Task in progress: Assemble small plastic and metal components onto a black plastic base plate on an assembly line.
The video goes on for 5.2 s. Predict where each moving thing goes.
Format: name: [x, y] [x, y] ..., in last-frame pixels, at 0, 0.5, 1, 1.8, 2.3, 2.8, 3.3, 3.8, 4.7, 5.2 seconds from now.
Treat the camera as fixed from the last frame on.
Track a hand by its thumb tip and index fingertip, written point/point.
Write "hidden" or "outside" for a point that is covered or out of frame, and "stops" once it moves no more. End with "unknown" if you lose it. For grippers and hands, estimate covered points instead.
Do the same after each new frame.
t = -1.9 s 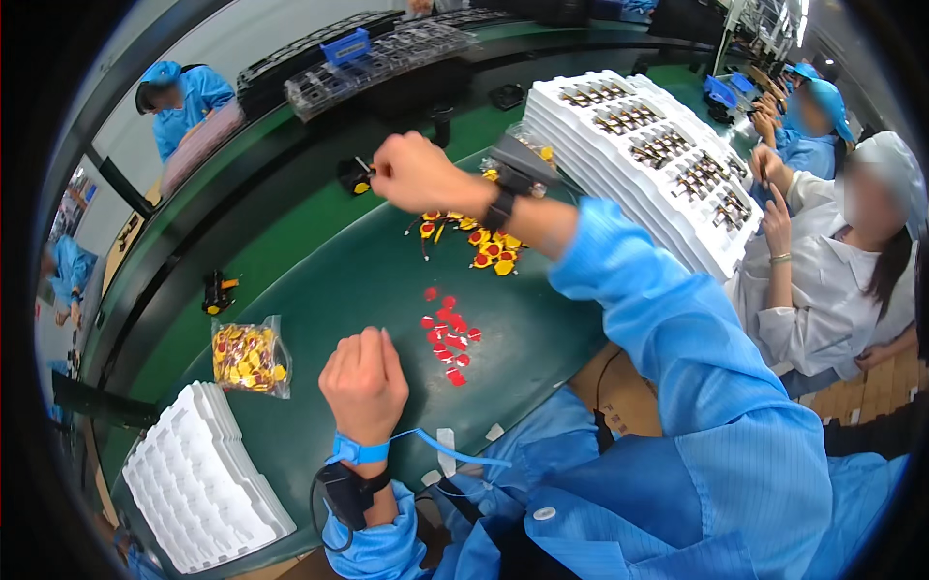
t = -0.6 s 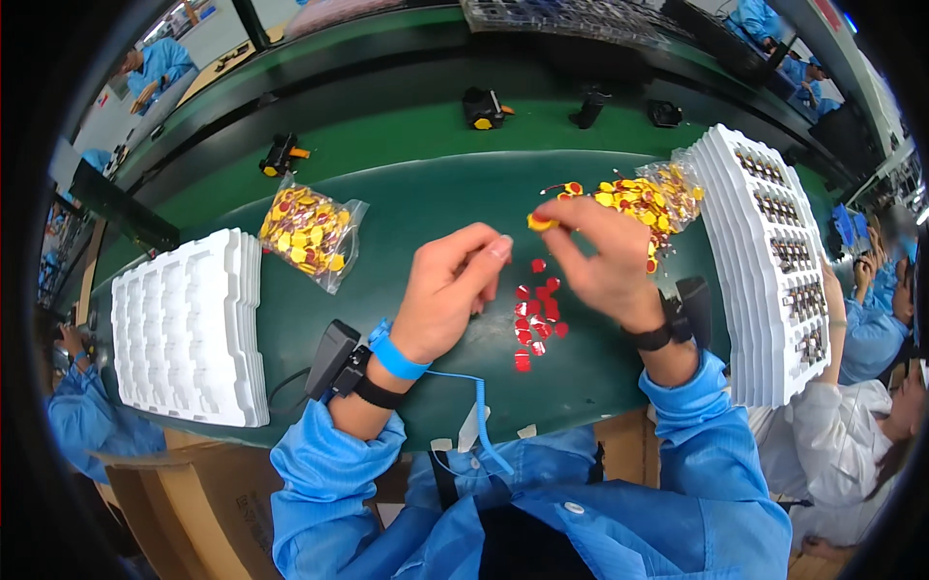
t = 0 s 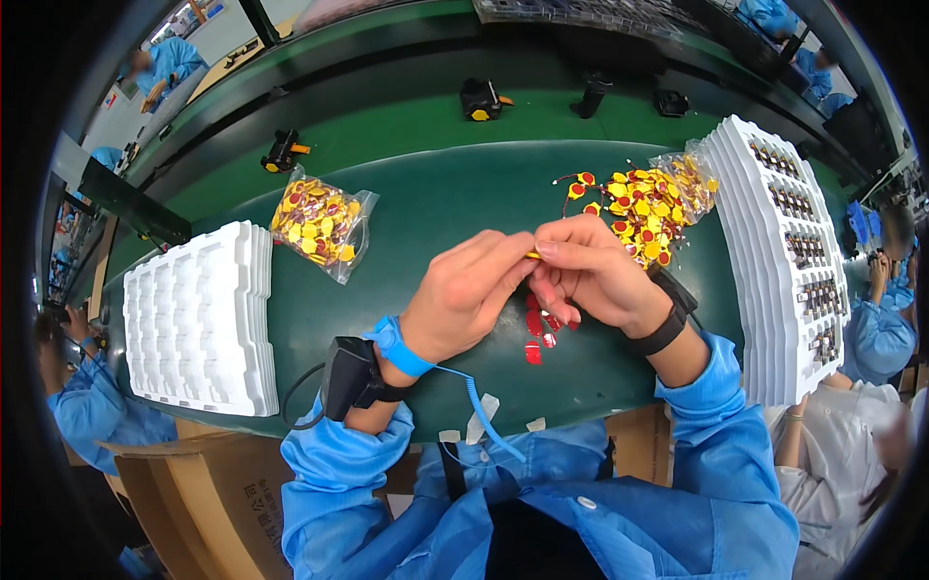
black plastic housing: [591, 97] [591, 97] [591, 97] [570, 84] [525, 258] [525, 266] [541, 259] [557, 257] [551, 265] [494, 259]
yellow disc with wire: [534, 255] [529, 245] [602, 170] [602, 173] [529, 284] [536, 288] [540, 280] [533, 279] [504, 281] hidden
left hand: [530, 265]/[532, 242] [521, 266]/[522, 265] [532, 276]/[526, 262] [571, 104]/[555, 99] [520, 289]/[520, 259] [543, 307]/[536, 276] [531, 279]/[533, 275] [536, 260]/[538, 258] [471, 246]/[508, 267] [486, 252]/[486, 256]
right hand: [548, 244]/[546, 274] [540, 244]/[540, 262] [622, 173]/[622, 191] [615, 177]/[616, 194] [542, 288]/[558, 290] [539, 287]/[559, 292] [546, 289]/[524, 220] [548, 286]/[551, 224] [565, 302]/[581, 228] [831, 341]/[835, 341]

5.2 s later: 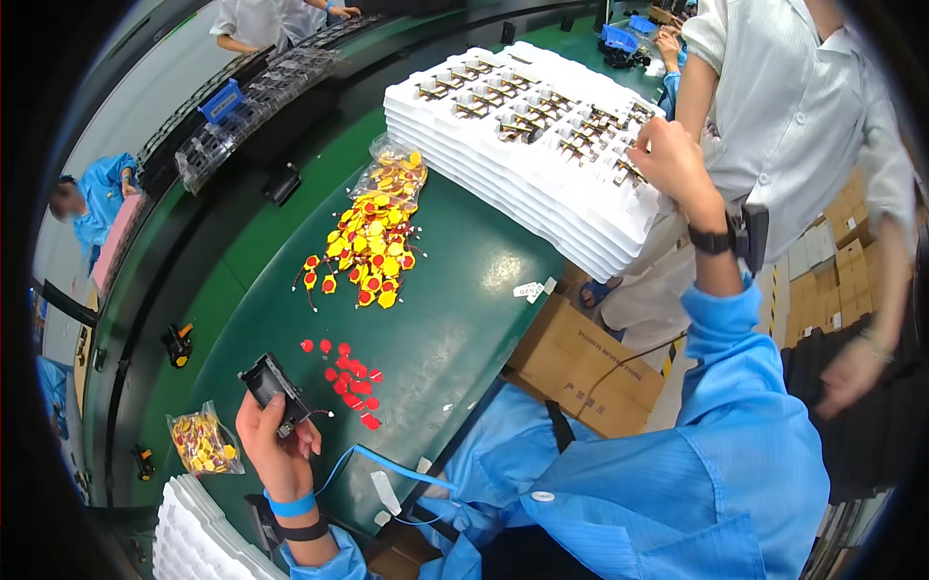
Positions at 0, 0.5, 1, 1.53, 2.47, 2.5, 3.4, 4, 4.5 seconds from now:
black plastic housing: [274, 394] [270, 397] [269, 413] [257, 416] [260, 409] [256, 386] [212, 286] stops
yellow disc with wire: hidden hidden [300, 275] [300, 275] [300, 275] [300, 275] hidden hidden [304, 364]
small metal component with ribbon cable: hidden [637, 142] [352, 332] [291, 365] [289, 355] [286, 328] hidden hidden hidden
left hand: [271, 393]/[280, 392] [268, 393]/[274, 392] [289, 383]/[292, 396] [284, 382]/[287, 395] [288, 391]/[288, 393] [282, 392]/[286, 395] [289, 382]/[289, 394] [289, 382]/[288, 393] [303, 372]/[314, 377]
right hand: [638, 151]/[644, 146] [638, 150]/[653, 150] [354, 342]/[370, 338] [301, 375]/[315, 367] [299, 359]/[315, 348] [294, 347]/[312, 336] [322, 250]/[318, 248] [313, 247]/[307, 243] [310, 346]/[303, 347]

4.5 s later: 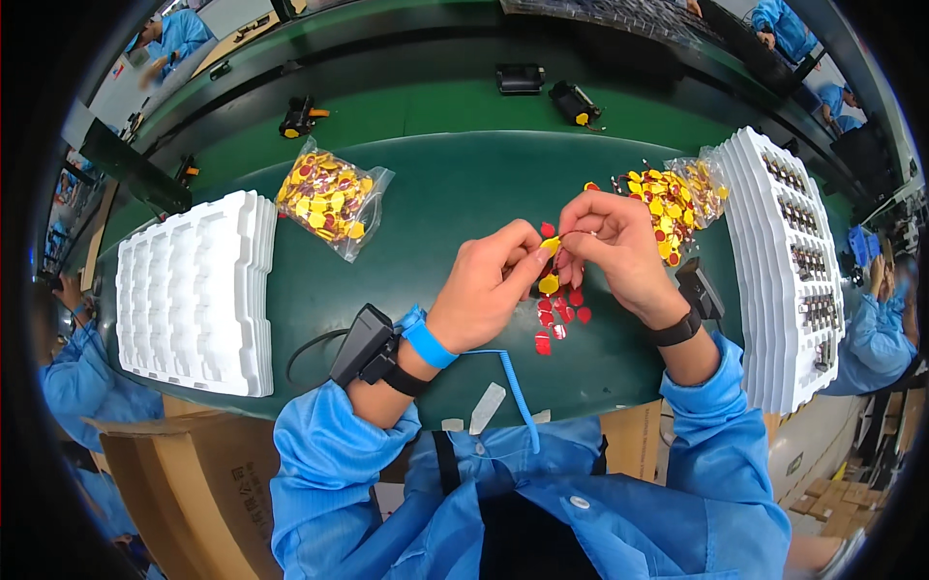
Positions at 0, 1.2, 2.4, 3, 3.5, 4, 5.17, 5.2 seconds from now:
black plastic housing: [520, 78] [520, 78] [520, 78] [538, 156] [554, 243] [548, 256] [573, 232] [573, 229]
yellow disc with wire: [550, 245] [552, 250] [611, 181] [590, 190] [576, 236] [553, 275] hidden hidden
left hand: [543, 251]/[540, 261] [547, 264]/[551, 270] [453, 69]/[431, 93] [447, 71]/[431, 63] [566, 272]/[561, 246] [552, 298]/[554, 266] [572, 248]/[569, 249] [572, 246]/[569, 246]
right hand: [569, 238]/[564, 232] [567, 244]/[564, 274] [623, 180]/[610, 197] [598, 186]/[591, 205] [590, 237]/[578, 250] [569, 275]/[574, 276] [576, 257]/[574, 204] [573, 254]/[570, 203]

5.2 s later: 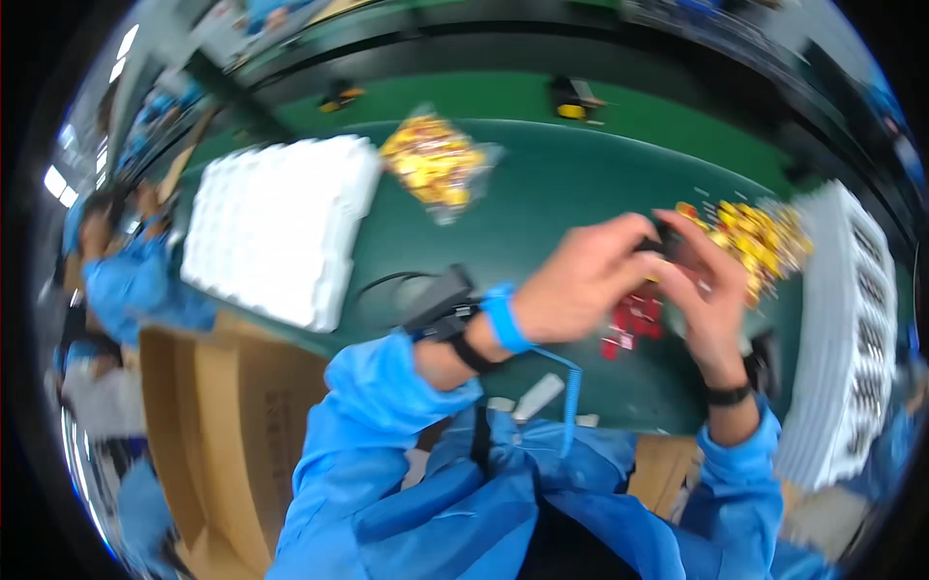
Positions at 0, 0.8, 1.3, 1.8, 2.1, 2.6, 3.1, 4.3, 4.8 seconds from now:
black plastic housing: [662, 244] [607, 279] [611, 245] [599, 259] [595, 250] [585, 237] [594, 244] [580, 253] [642, 101]
small metal component with ribbon cable: hidden hidden hidden [851, 383] [703, 195] hidden hidden hidden hidden
small metal component with ribbon cable: hidden hidden hidden [851, 383] [703, 195] [639, 238] [629, 239] [613, 234] [664, 104]
left hand: [658, 260]/[654, 259] [557, 223]/[599, 249] [585, 232]/[589, 224] [582, 251]/[589, 241] [588, 229]/[583, 213] [593, 234]/[569, 237] [598, 237]/[575, 241] [591, 237]/[582, 241] [609, 243]/[600, 241]
right hand: [657, 269]/[663, 220] [589, 326]/[632, 260] [868, 418]/[869, 420] [859, 383]/[853, 394] [700, 198]/[707, 220] [636, 249]/[651, 256] [627, 253]/[642, 259] [606, 255]/[621, 265] [663, 103]/[668, 110]

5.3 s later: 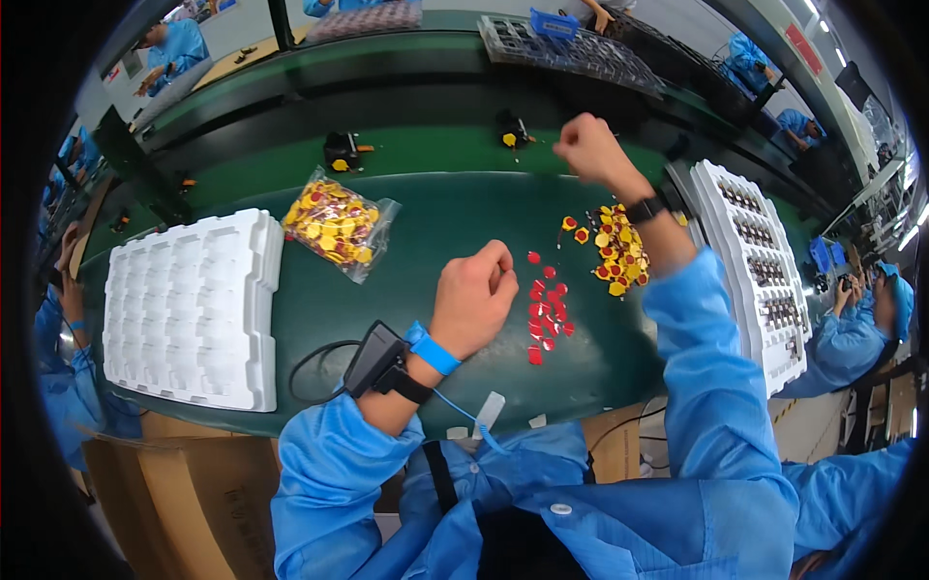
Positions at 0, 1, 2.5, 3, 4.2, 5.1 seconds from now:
black plastic housing: [631, 151] [631, 151] [631, 151] [631, 151] [512, 268] [512, 262]
yellow disc with wire: [569, 223] [537, 289] [533, 272] [603, 211] [547, 278] [558, 270]
left hand: [510, 273]/[504, 273] [526, 278]/[522, 288] [523, 284]/[529, 294] [524, 295]/[511, 284] [549, 297]/[543, 273] [533, 269]/[532, 245]
right hand: [554, 150]/[567, 154] [537, 296]/[545, 291] [543, 271]/[543, 287] [610, 215]/[611, 232] [558, 280]/[561, 289] [555, 286]/[562, 236]

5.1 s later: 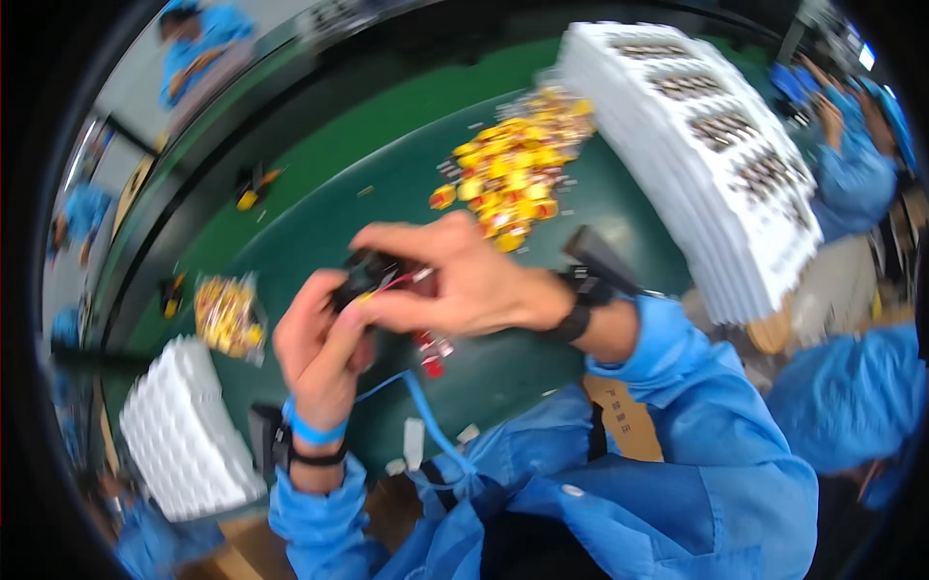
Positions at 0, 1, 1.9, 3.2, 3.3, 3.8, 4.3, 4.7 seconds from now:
black plastic housing: [372, 275] [359, 295] [362, 304] [356, 306] [357, 307] [391, 107] [397, 99] [397, 99]
yellow disc with wire: [363, 299] hidden hidden hidden hidden hidden [400, 116] [400, 116]
yellow disc with wire: [443, 196] [443, 196] [443, 196] [443, 196] [443, 196] [443, 196] [443, 196] [410, 227]
small metal component with ribbon cable: hidden hidden [726, 163] [381, 267] [380, 266] [416, 90] hidden hidden
left hand: [351, 303]/[349, 269] [355, 294]/[358, 277] [375, 296]/[382, 262] [370, 290]/[356, 294] [372, 300]/[356, 296] [319, 277]/[320, 270] [346, 279]/[339, 289] [368, 276]/[370, 291]
right hand: [372, 317]/[360, 249] [782, 164]/[793, 160] [734, 176]/[728, 171] [387, 288]/[413, 287] [391, 283]/[414, 284] [417, 105]/[435, 107] [440, 120]/[444, 115] [427, 236]/[429, 223]

